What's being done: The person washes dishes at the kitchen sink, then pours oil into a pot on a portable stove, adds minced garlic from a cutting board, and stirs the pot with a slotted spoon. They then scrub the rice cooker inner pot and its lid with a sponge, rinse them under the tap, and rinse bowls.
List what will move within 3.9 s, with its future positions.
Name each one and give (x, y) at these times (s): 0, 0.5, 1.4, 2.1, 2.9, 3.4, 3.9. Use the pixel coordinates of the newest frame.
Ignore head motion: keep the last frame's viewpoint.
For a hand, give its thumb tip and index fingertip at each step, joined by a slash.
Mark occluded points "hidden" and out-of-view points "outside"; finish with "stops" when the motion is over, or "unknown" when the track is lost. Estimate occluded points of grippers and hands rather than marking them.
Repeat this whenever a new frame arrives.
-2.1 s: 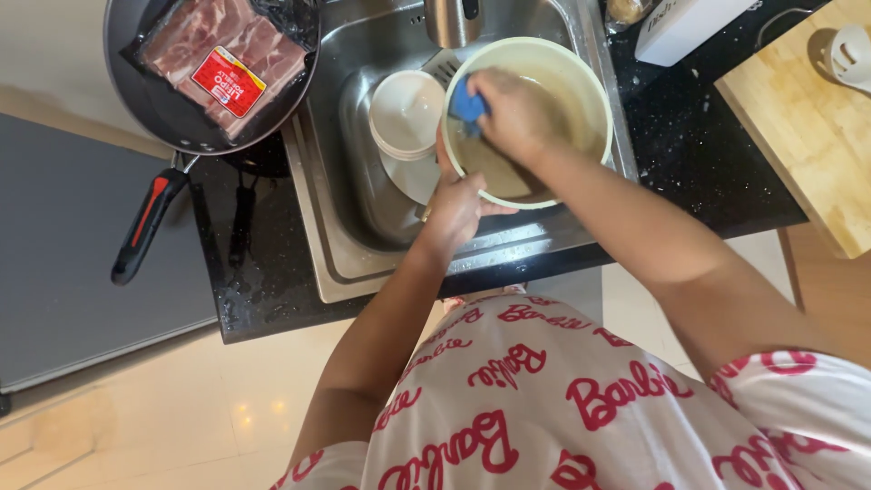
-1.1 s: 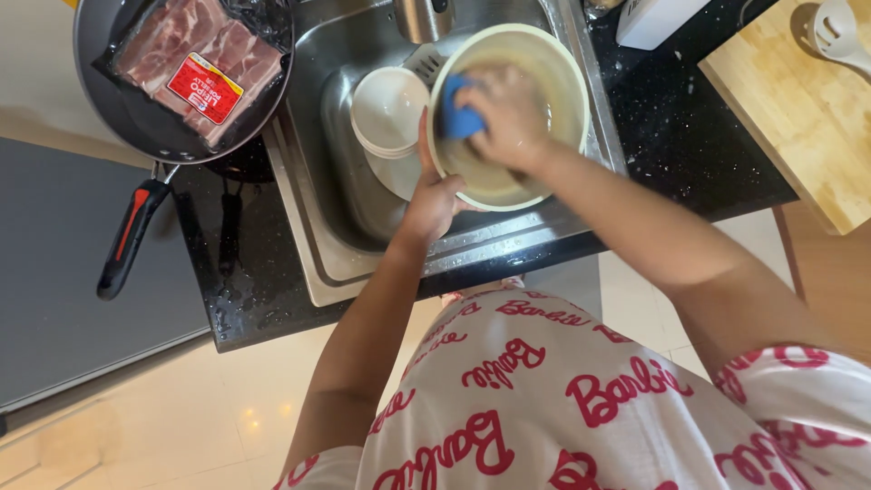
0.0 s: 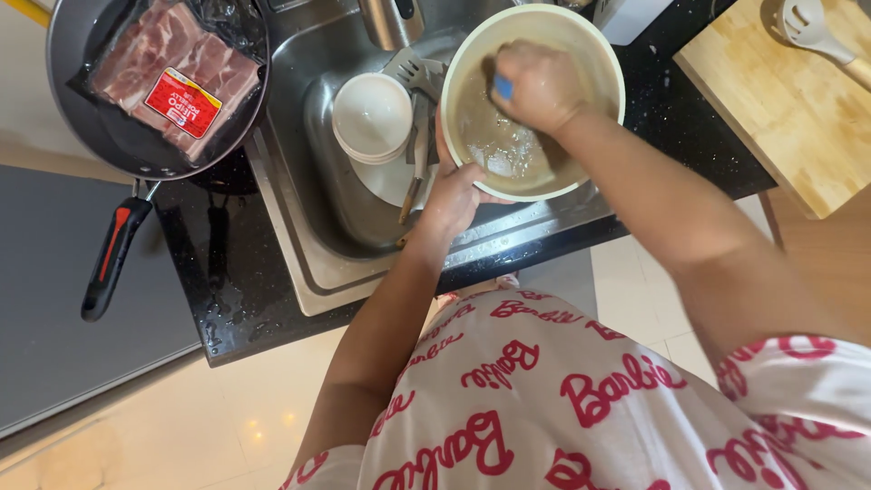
cream cooking pot: (532, 102) (512, 94) (515, 108) (517, 110) (505, 118) (532, 102) (521, 124)
blue sponge: (502, 87) (458, 137) (504, 53) (516, 67) (550, 134) (634, 134) (556, 60)
left hand: (481, 172)/(441, 105) (468, 165)/(441, 109) (471, 176)/(426, 112) (470, 172)/(432, 100) (433, 105)/(445, 109) (426, 114)/(464, 94) (506, 101)/(514, 102)
right hand: (479, 110)/(488, 90) (475, 154)/(466, 135) (537, 69)/(516, 62) (543, 74)/(532, 70) (507, 157)/(500, 118) (630, 125)/(587, 94) (597, 70)/(580, 65)

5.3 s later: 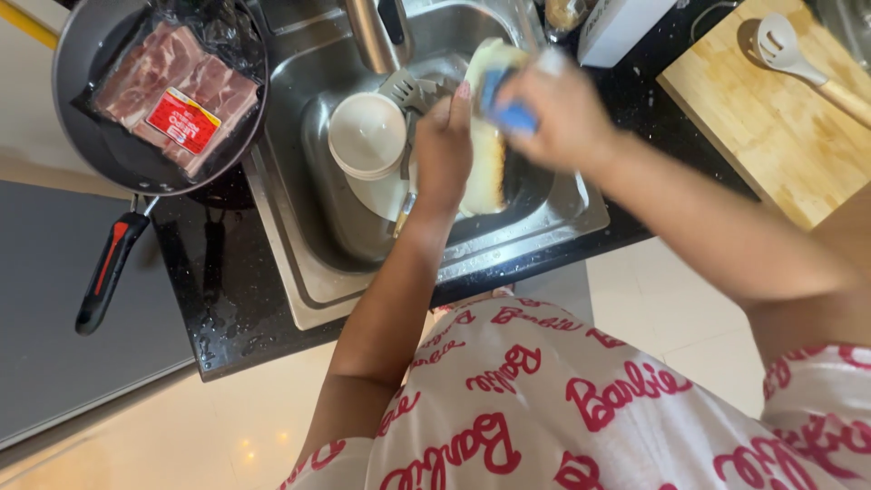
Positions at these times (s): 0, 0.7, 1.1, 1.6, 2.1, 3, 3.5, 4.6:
cream cooking pot: (485, 139) (525, 120) (526, 148) (547, 106) (551, 105) (519, 101) (539, 103) (479, 110)
blue sponge: (506, 102) (584, 168) (632, 138) (675, 66) (594, 97) (466, 145) (475, 78) (446, 168)
left hand: (465, 89)/(482, 115) (560, 176)/(533, 170) (564, 191)/(543, 194) (514, 174)/(490, 138) (499, 177)/(478, 138) (482, 172)/(466, 134) (485, 174)/(477, 141) (448, 181)/(429, 142)
right hand: (502, 126)/(504, 103) (586, 102)/(551, 107) (636, 108)/(607, 117) (635, 93)/(643, 67) unknown

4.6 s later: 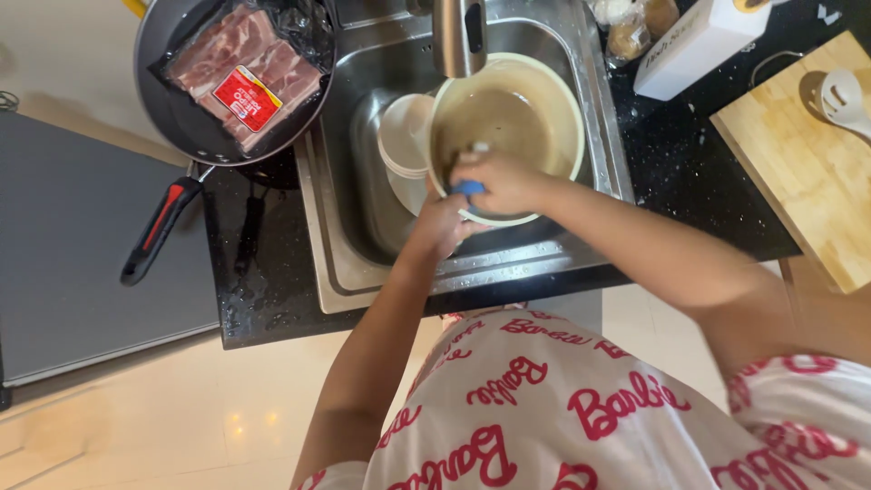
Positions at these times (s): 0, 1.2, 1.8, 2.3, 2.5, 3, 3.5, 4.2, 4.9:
cream cooking pot: (505, 136) (502, 120) (540, 132) (529, 134) (532, 134) (511, 102) (486, 115) (505, 119) (494, 104)
blue sponge: (468, 188) (538, 29) (521, 75) (551, 104) (611, 32) (696, 92) (595, 115) (722, 95) (722, 95)
left hand: (468, 200)/(452, 161) (477, 173)/(452, 139) (507, 162)/(482, 126) (498, 160)/(484, 138) (500, 159)/(484, 137) (478, 129)/(460, 104) (453, 147)/(434, 117) (462, 148)/(459, 137) (525, 137)/(510, 85)
right hand: (478, 189)/(459, 175) (538, 28)/outside (505, 82)/(503, 73) (531, 112)/(521, 109) (573, 74)/(566, 26) (590, 128)/(606, 86) (562, 140)/(564, 111) (572, 120)/(566, 118) (554, 117)/(545, 105)

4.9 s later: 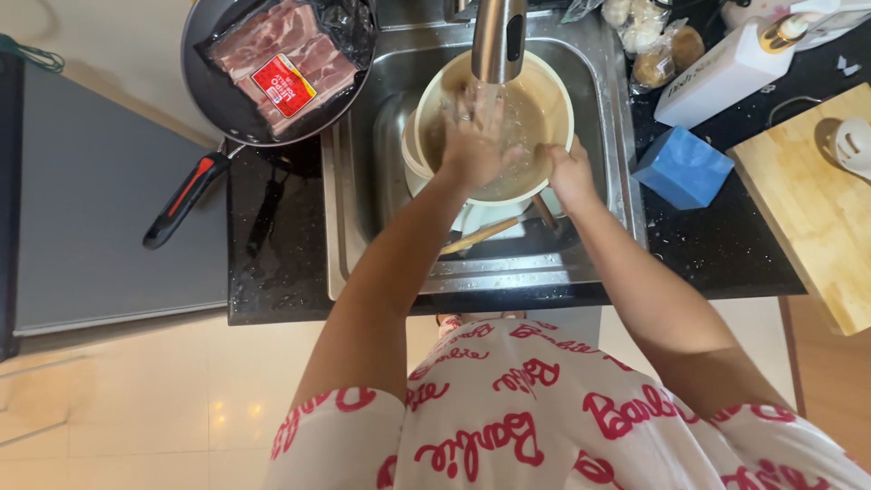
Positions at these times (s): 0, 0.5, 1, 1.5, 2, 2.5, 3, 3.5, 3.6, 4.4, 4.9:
cream cooking pot: (495, 127) (477, 132) (492, 133) (538, 143) (496, 123) (503, 129) (500, 125) (505, 133) (506, 131) (510, 121) (556, 134)
left hand: (519, 164)/(511, 111) (512, 161)/(498, 132) (530, 181)/(523, 177) (523, 120)/(526, 132) (441, 108)/(462, 109) (443, 104)/(462, 101) (440, 99)/(460, 97) (442, 104)/(464, 98) (446, 107)/(467, 103) (432, 126)/(456, 112) (471, 135)/(494, 126)
right hand: (551, 148)/(545, 135) (535, 147)/(524, 141) (546, 99)/(536, 111) (582, 68)/(571, 89) (507, 58)/(492, 65) (446, 61)/(439, 64) (456, 88)/(448, 85) (456, 100)/(446, 92) (460, 86)/(453, 84) (585, 115)/(556, 110) (650, 107)/(620, 107)

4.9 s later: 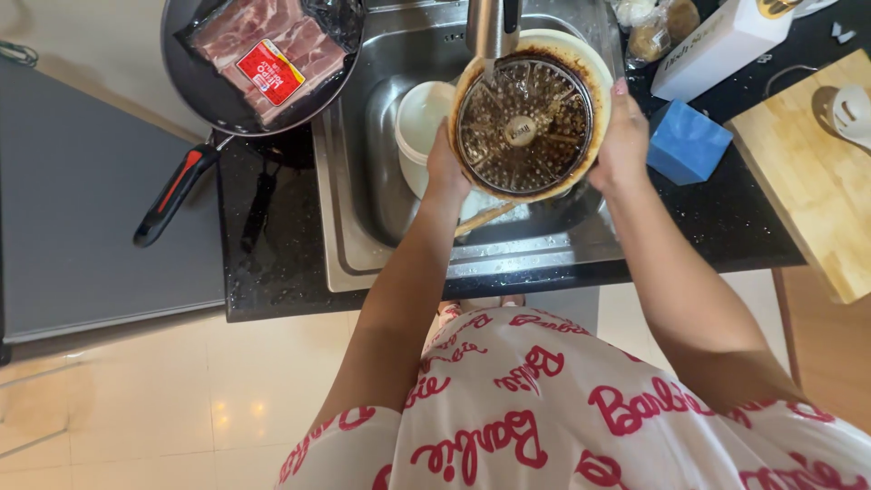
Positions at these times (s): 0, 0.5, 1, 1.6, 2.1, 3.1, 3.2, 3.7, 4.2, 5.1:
cream cooking pot: (531, 117) (552, 135) (523, 91) (498, 93) (503, 81) (477, 106) (480, 107) (527, 71) (566, 83) (489, 108)
left hand: (445, 121)/(469, 111) (488, 88)/(503, 91) (470, 135)/(450, 83) (450, 129)/(430, 86) (441, 111)/(435, 73) (511, 144)/(513, 102) (521, 152)/(533, 114) (457, 113)/(430, 88) (513, 90)/(507, 124) (524, 142)/(514, 84)
right hand: (624, 85)/(593, 86) (550, 149)/(578, 150) (483, 117)/(495, 70) (473, 117)/(462, 94) (563, 90)/(567, 87) (540, 118)/(537, 116) (540, 118)/(534, 118) (590, 73)/(605, 52) (637, 87)/(643, 19) (551, 113)/(546, 104)

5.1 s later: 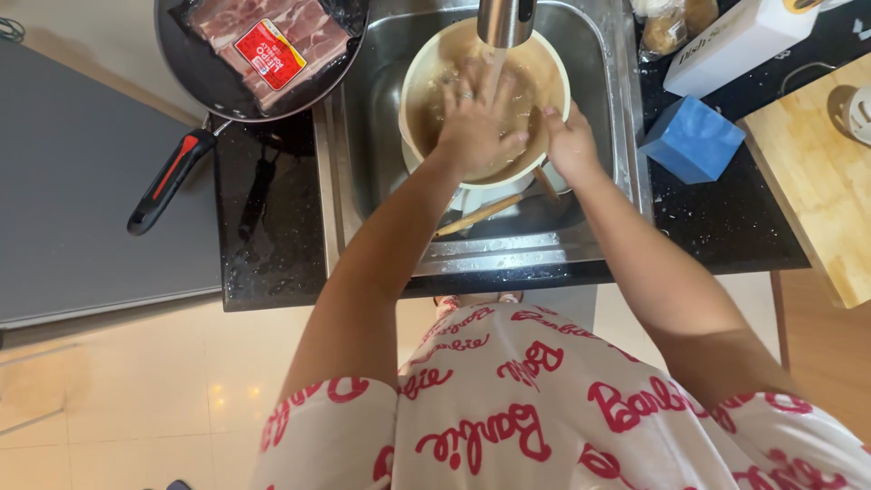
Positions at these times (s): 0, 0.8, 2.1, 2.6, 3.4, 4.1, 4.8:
cream cooking pot: (486, 103) (519, 108) (539, 96) (477, 83) (406, 132) (320, 228) (283, 218)
small white bowl: (417, 104) (417, 104) (417, 104) (439, 121) (467, 145) (485, 122) (443, 126)
left hand: (522, 137)/(511, 79) (454, 113)/(452, 54) (484, 107)/(487, 114) (412, 84)/(408, 25) (335, 157)/(340, 115) (276, 264)/(268, 249) (244, 266)/(223, 253)
right hand: (548, 107)/(544, 98) (564, 128)/(559, 116) (599, 73)/(612, 49) (523, 92)/(519, 102) (483, 165)/(472, 146) (526, 90)/(506, 95) (454, 130)/(459, 116)

